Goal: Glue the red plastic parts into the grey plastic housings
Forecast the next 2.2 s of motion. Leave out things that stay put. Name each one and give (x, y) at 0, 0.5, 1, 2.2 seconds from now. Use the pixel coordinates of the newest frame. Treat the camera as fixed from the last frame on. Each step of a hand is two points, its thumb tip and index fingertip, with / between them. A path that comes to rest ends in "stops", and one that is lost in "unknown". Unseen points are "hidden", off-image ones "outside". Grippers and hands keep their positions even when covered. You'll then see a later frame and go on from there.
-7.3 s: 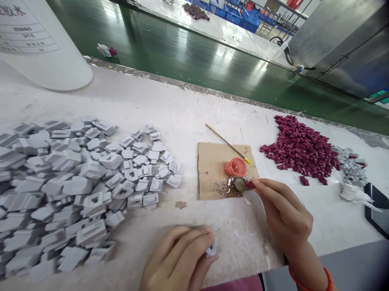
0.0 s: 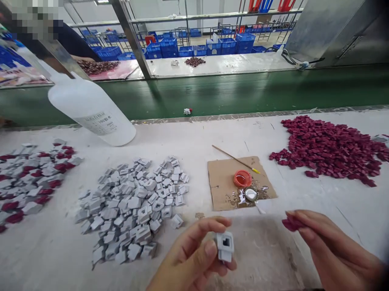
grey plastic housing: (225, 246) (227, 252) (228, 257) (221, 260)
red plastic part: (292, 223) (254, 196) (253, 195) (223, 255)
right hand: (297, 230)/(292, 218) (264, 200)/(253, 194) (267, 201)/(253, 195) (240, 276)/(224, 265)

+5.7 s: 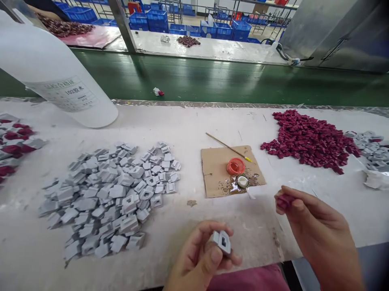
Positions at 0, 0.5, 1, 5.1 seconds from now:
grey plastic housing: (221, 242) (214, 241) (208, 239) (156, 98)
red plastic part: (284, 201) (245, 181) (244, 181) (159, 101)
right hand: (290, 201)/(285, 192) (255, 183)/(241, 177) stops

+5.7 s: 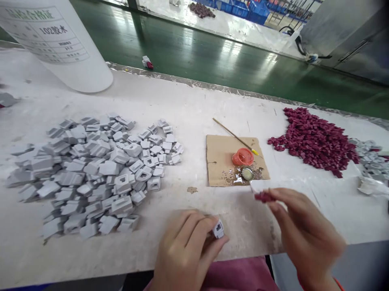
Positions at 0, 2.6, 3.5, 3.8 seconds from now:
grey plastic housing: (218, 229) (185, 59) stops
red plastic part: (263, 196) (188, 63) stops
grey plastic housing: hidden hidden (218, 244) (211, 235)
red plastic part: hidden (260, 176) (256, 175) (229, 230)
left hand: (219, 232)/(217, 226) (216, 243)/(219, 221) (218, 232)/(220, 223) (221, 228)/(220, 220)
right hand: (265, 204)/(264, 196) (267, 181)/(258, 173) (262, 182)/(258, 175) (242, 232)/(237, 226)

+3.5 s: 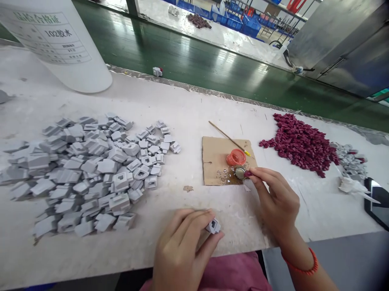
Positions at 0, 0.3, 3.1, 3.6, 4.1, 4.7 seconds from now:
grey plastic housing: (213, 226) (207, 220) (182, 47) stops
red plastic part: (248, 173) (223, 222) (187, 54) stops
grey plastic housing: hidden hidden hidden hidden (210, 250) (207, 226)
red plastic part: hidden hidden (298, 206) (248, 174) (244, 174) (215, 223)
left hand: (213, 228)/(215, 219) (216, 224)/(215, 216) (213, 240)/(218, 220) unknown
right hand: (254, 180)/(250, 173) (236, 227)/(231, 220) (276, 200)/(276, 190) (253, 177)/(243, 167) (254, 176)/(244, 167) (233, 228)/(222, 222)

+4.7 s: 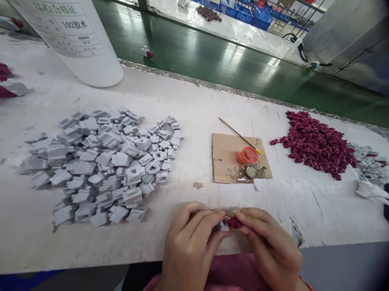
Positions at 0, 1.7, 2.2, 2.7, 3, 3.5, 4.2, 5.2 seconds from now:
grey plastic housing: (224, 224) (239, 46) (222, 46) stops
red plastic part: (233, 222) (241, 52) (225, 51) (225, 51) (225, 51) (225, 51) (225, 51) hidden
grey plastic housing: hidden hidden hidden (239, 246) (226, 236) (224, 242) (242, 245) hidden
red plastic part: hidden hidden (317, 180) (317, 226) (246, 189) (249, 196) (276, 253) (283, 194)
left hand: (224, 228)/(224, 218) (223, 84)/(218, 79) (197, 128)/(194, 131) (249, 248)/(232, 227) (230, 237)/(221, 224) (226, 241)/(221, 230) (262, 266)/(248, 238) unknown

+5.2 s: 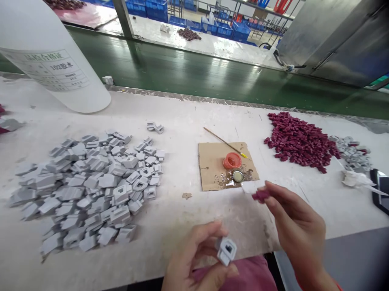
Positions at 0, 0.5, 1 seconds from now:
red plastic part: (261, 195) (240, 175) (240, 175)
right hand: (265, 198)/(264, 186) (250, 180)/(240, 171) (251, 179)/(238, 171)

